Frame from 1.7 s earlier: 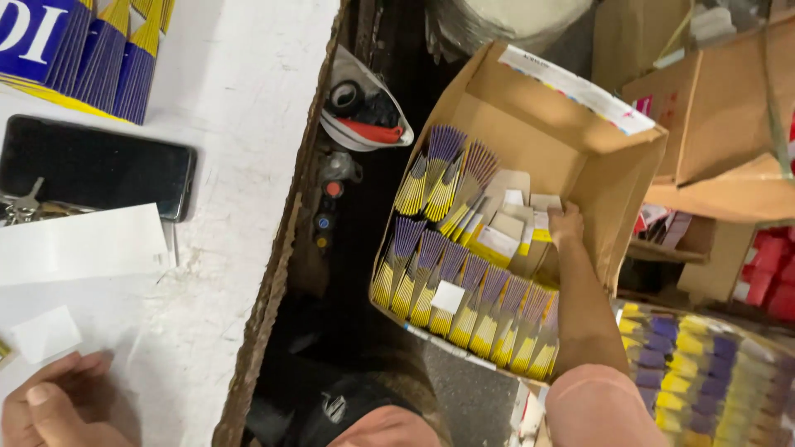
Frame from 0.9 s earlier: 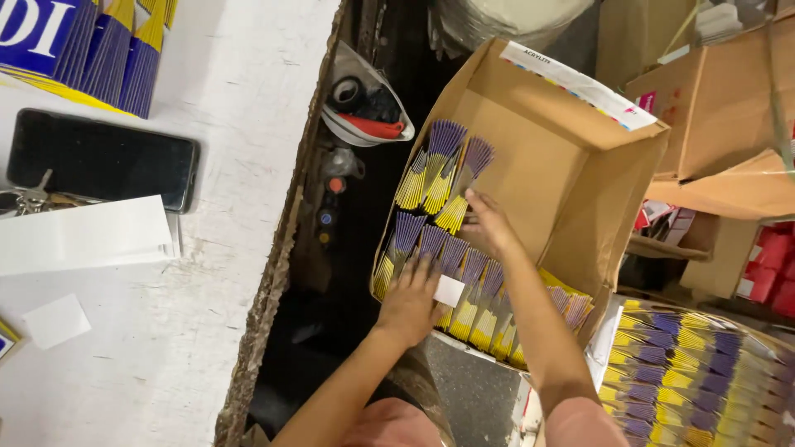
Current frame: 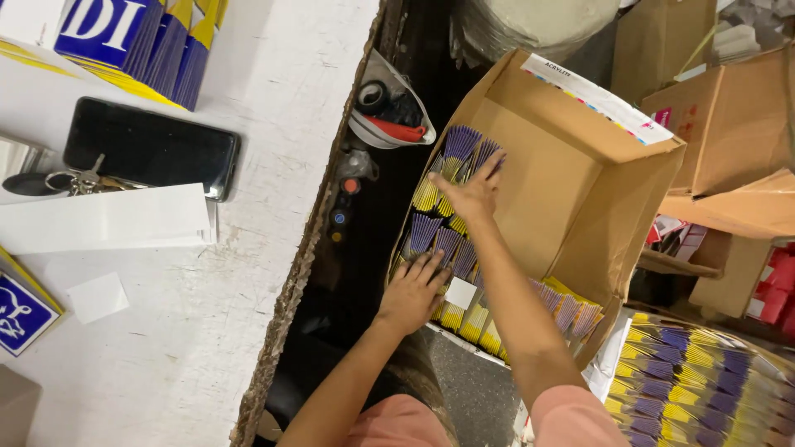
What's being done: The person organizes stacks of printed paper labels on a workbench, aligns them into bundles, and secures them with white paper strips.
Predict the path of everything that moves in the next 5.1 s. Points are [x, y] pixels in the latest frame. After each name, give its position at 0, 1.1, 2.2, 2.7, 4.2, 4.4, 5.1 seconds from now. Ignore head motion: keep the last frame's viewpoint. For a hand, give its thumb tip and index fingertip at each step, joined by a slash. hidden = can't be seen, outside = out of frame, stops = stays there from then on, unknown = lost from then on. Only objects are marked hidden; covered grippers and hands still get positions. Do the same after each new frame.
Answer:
stack of yellow and blue printed cartons: [457, 178] [562, 169] outside outside outside outside outside
left hand: [442, 298]/[448, 269] [396, 321]/[392, 282] outside outside outside outside outside
right hand: [434, 173]/[506, 151] [570, 183]/[607, 165] outside outside outside outside outside

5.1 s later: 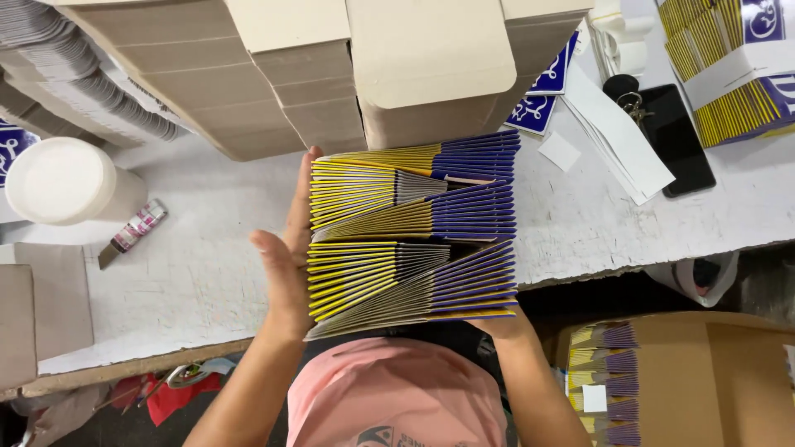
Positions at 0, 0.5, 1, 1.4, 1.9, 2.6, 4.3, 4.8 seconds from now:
stack of yellow and blue printed cartons: [414, 236] [416, 223] [426, 228] [427, 216] [422, 212] [422, 223] [413, 220] [420, 254]
left hand: [250, 241]/[312, 156] [362, 304]/[292, 188] [390, 294]/[373, 216] [445, 334]/[400, 177] [450, 292]/[471, 154] [443, 292]/[469, 166] [427, 231]/[450, 170] [456, 341]/[497, 257]
right hand: [447, 299]/[446, 275] [446, 298]/[445, 268] [452, 281]/[449, 239] [448, 278]/[449, 252] [578, 224]/[585, 122] [524, 148]/[503, 139] outside/[605, 440] [383, 343]/[385, 322]

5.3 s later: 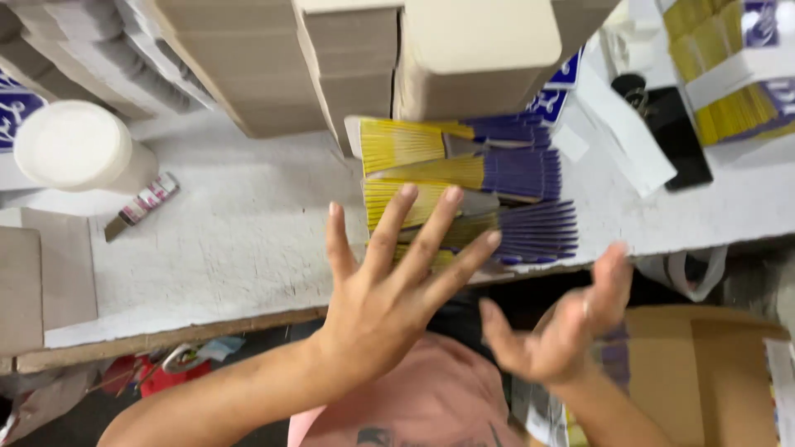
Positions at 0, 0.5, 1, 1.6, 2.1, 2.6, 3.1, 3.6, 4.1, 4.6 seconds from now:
stack of yellow and blue printed cartons: [462, 192] [460, 186] [456, 205] [457, 181] [444, 186] [432, 204] [440, 189] [460, 176] stops
left hand: [435, 268]/[488, 227] [419, 273]/[452, 242] [417, 288]/[335, 179] [430, 250]/[366, 142] [420, 244]/[398, 176] [402, 261]/[315, 156] [410, 248]/[433, 177] [413, 243]/[437, 172] [411, 253]/[437, 170] [411, 253]/[437, 172]
right hand: [481, 316]/[525, 297] [513, 266]/[531, 258] [471, 277]/[476, 247] [476, 258]/[476, 217] [464, 246]/[464, 212] [457, 257]/[461, 212] [461, 259]/[460, 229] [523, 290]/[580, 190] [557, 268]/[599, 199] [582, 245]/[608, 198]

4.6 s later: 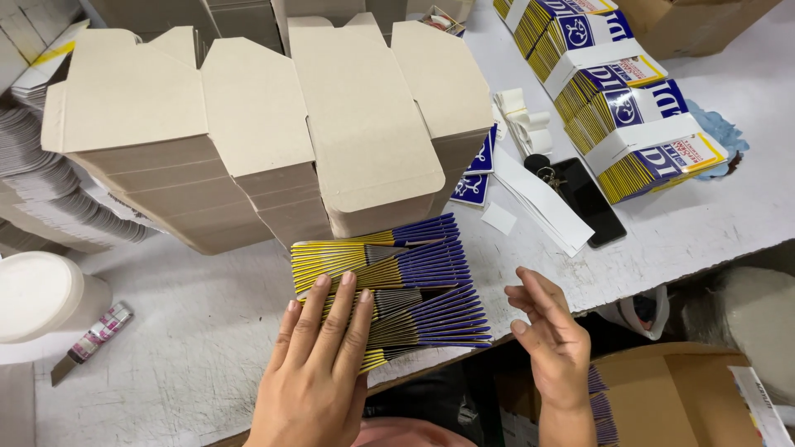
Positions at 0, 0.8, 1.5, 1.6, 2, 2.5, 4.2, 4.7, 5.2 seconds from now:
left hand: [358, 367]/[365, 294] [370, 319]/[377, 256] [369, 294]/[383, 262] stops
right hand: [515, 322]/[526, 277] [485, 284]/[502, 253] [466, 279]/[493, 245] [466, 279]/[492, 245] [466, 276]/[499, 242] [470, 280]/[494, 246] unknown

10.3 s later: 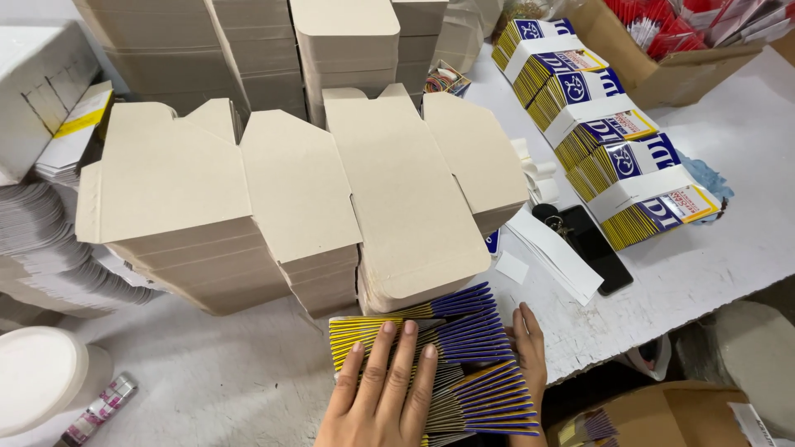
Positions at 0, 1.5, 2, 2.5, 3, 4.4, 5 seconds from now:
left hand: [419, 391]/[429, 346] [417, 374]/[421, 341] [419, 373]/[421, 342] [414, 372]/[419, 342] [419, 376]/[424, 340] stops
right hand: [493, 343]/[517, 307] [508, 351]/[515, 353] [508, 356]/[511, 355] [507, 352]/[513, 354] [514, 349]/[517, 331] [501, 344]/[500, 339] [509, 344]/[508, 338]

